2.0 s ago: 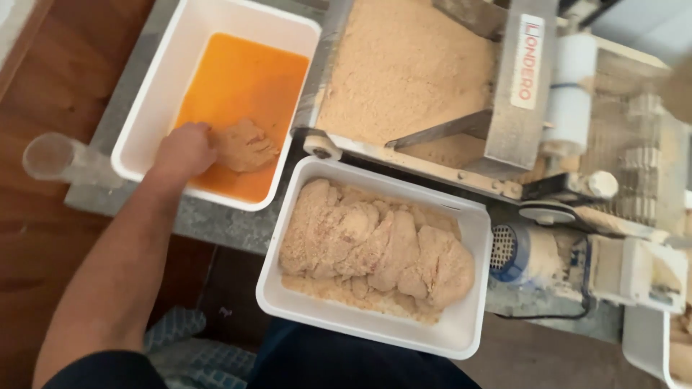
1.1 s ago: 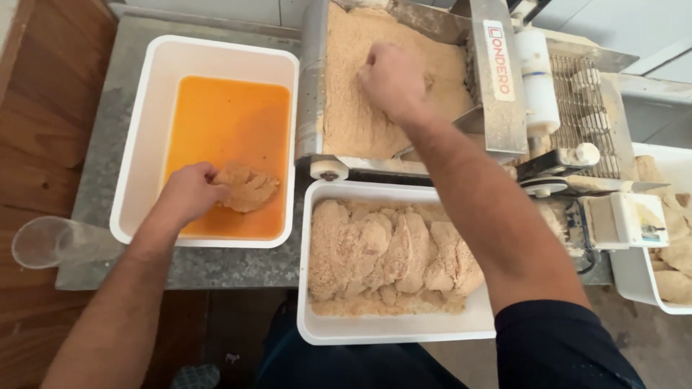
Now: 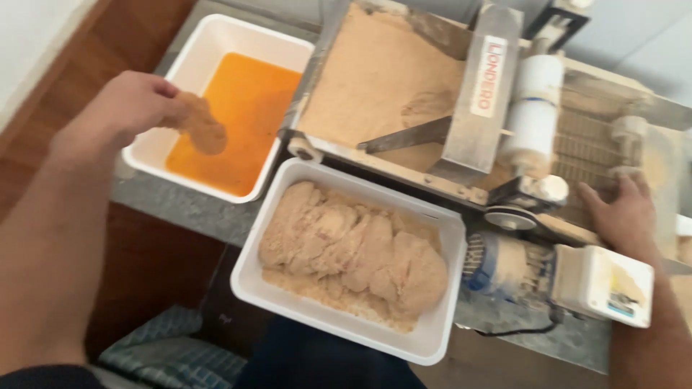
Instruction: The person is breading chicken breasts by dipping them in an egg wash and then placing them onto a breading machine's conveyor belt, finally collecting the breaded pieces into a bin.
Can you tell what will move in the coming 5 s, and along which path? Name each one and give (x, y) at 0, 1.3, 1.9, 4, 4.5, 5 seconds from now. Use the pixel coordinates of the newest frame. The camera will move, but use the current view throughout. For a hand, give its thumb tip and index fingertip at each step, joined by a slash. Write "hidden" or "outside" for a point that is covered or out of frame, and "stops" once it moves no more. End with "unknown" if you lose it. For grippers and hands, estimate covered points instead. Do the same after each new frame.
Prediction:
breaded chicken breast: (201, 123) (236, 50) (374, 96) hidden (589, 157) (589, 157)
breaded chicken breast: (426, 108) (426, 108) (426, 108) outside outside outside
left hand: (187, 115)/(185, 113) (238, 67)/(243, 67) (343, 81)/(344, 73) unknown
right hand: (581, 186)/(615, 176) (582, 184)/(624, 180) (592, 180)/(629, 177) outside outside outside

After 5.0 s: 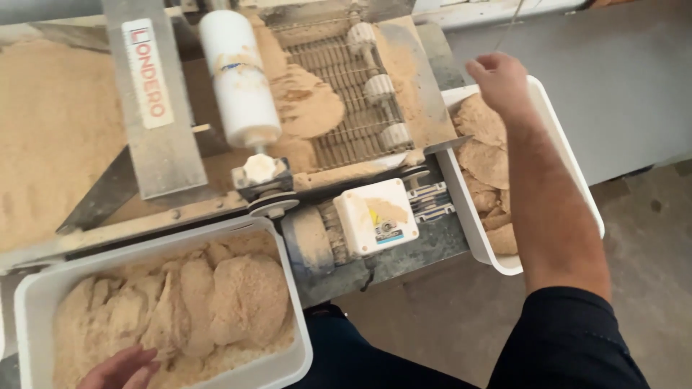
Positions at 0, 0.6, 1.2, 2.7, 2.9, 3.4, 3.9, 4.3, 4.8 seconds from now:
breaded chicken breast: (307, 103) (333, 99) (370, 91) hidden (159, 116) (172, 116) stops
breaded chicken breast: hidden hidden hidden hidden hidden (146, 302) (115, 325) outside outside
left hand: (150, 369)/(143, 350) outside/(109, 369) outside outside outside (127, 323)/(137, 292) (96, 350)/(74, 362) outside (20, 331)/(16, 316)
right hand: (468, 65)/(476, 64) (372, 65)/(382, 78) (384, 59)/(394, 77) (9, 134)/(20, 142) outside (119, 81)/(118, 25) (402, 76)/(414, 69) (384, 111)/(395, 99) unknown

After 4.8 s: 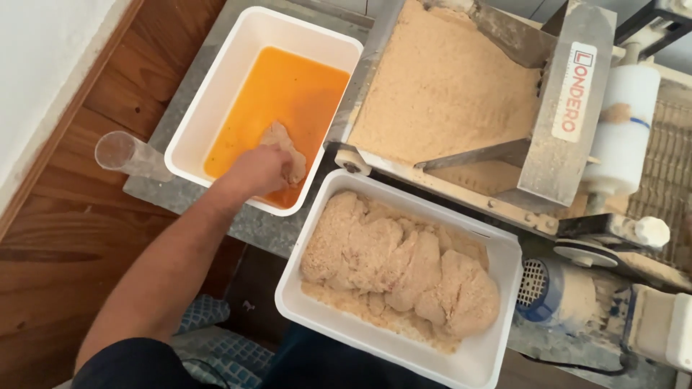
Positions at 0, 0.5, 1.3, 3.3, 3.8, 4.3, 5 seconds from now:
breaded chicken breast: (475, 103) (475, 103) (664, 176) outside outside outside outside
breaded chicken breast: (283, 151) (283, 167) (306, 127) hidden hidden hidden (544, 136)
left hand: (284, 186)/(286, 174) (269, 146)/(275, 146) (281, 153)/(280, 152) unknown

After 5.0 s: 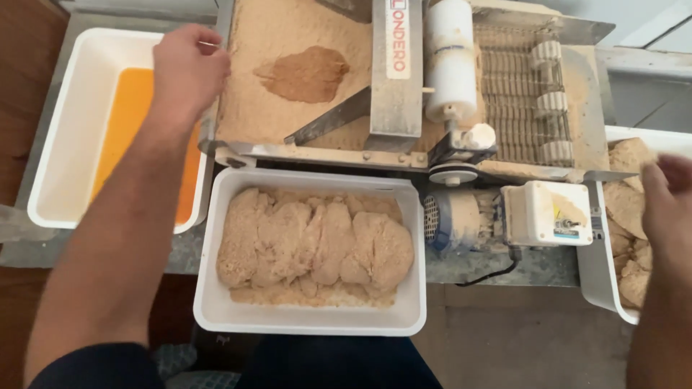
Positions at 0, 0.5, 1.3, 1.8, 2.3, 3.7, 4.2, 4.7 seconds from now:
breaded chicken breast: (304, 75) (304, 75) hidden hidden hidden (536, 97) (570, 71) (336, 15)
breaded chicken breast: hidden hidden (354, 246) (236, 190) (162, 154) (166, 188) (162, 187) (115, 173)
left hand: (217, 55)/(223, 45) (382, 220)/(386, 221) (330, 263)/(331, 253) (133, 149)/(150, 136) (198, 180)/(185, 170) (159, 177)/(137, 191) (148, 182)/(140, 188) (93, 170)/(97, 155)
right hand: (648, 165)/(659, 156) (529, 114)/(553, 103) (533, 113)/(559, 106) unknown

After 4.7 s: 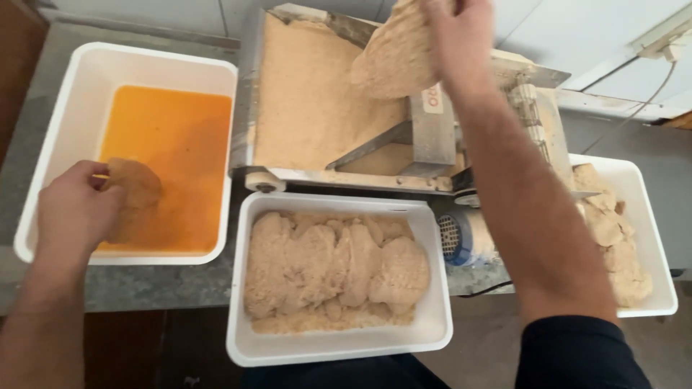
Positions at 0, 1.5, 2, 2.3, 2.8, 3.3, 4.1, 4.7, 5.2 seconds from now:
breaded chicken breast: (398, 54) (497, 116) (497, 116) (497, 116) (497, 116) (497, 116) (527, 125) (561, 123) (690, 197)
breaded chicken breast: (132, 194) (152, 186) (155, 181) (157, 181) (132, 151) (312, 89) (367, 106) stops
left hand: (111, 191)/(110, 175) (118, 179)/(115, 154) (123, 170)/(119, 147) (123, 169)/(121, 150) (102, 135)/(102, 109) (294, 74)/(293, 53) (315, 241)/(317, 222) (276, 290)/(277, 273) (285, 276)/(277, 232)
right hand: outside (518, 142)/(542, 130) (518, 140)/(534, 148) (519, 140)/(541, 132) (522, 138)/(543, 132) (522, 136)/(540, 130) (548, 103)/(551, 114) (575, 94)/(584, 106) outside

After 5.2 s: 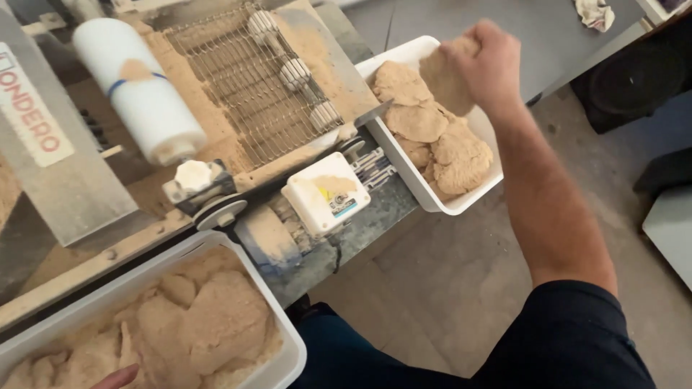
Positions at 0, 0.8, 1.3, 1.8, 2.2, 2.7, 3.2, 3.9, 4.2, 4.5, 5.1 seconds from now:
breaded chicken breast: (449, 78) (433, 132) (433, 132) (433, 132) (433, 132) (433, 132) hidden hidden hidden hidden hidden
breaded chicken breast: outside outside outside outside (225, 105) (241, 103) outside outside hidden hidden hidden
breaded chicken breast: hidden hidden hidden (230, 326) (241, 334) (240, 342) outside outside outside outside outside
left hand: outside/(93, 351) outside/(123, 381) (137, 342)/(137, 318) (222, 292)/(218, 270) (237, 319)/(227, 303) (259, 342)/(252, 354) outside outside outside outside outside
right hand: (452, 45)/(464, 51) (418, 69)/(417, 73) (280, 85)/(299, 66) (277, 82)/(303, 70) (280, 79)/(308, 70) (302, 44)/(314, 49) outside outside outside outside (251, 57)/(258, 46)

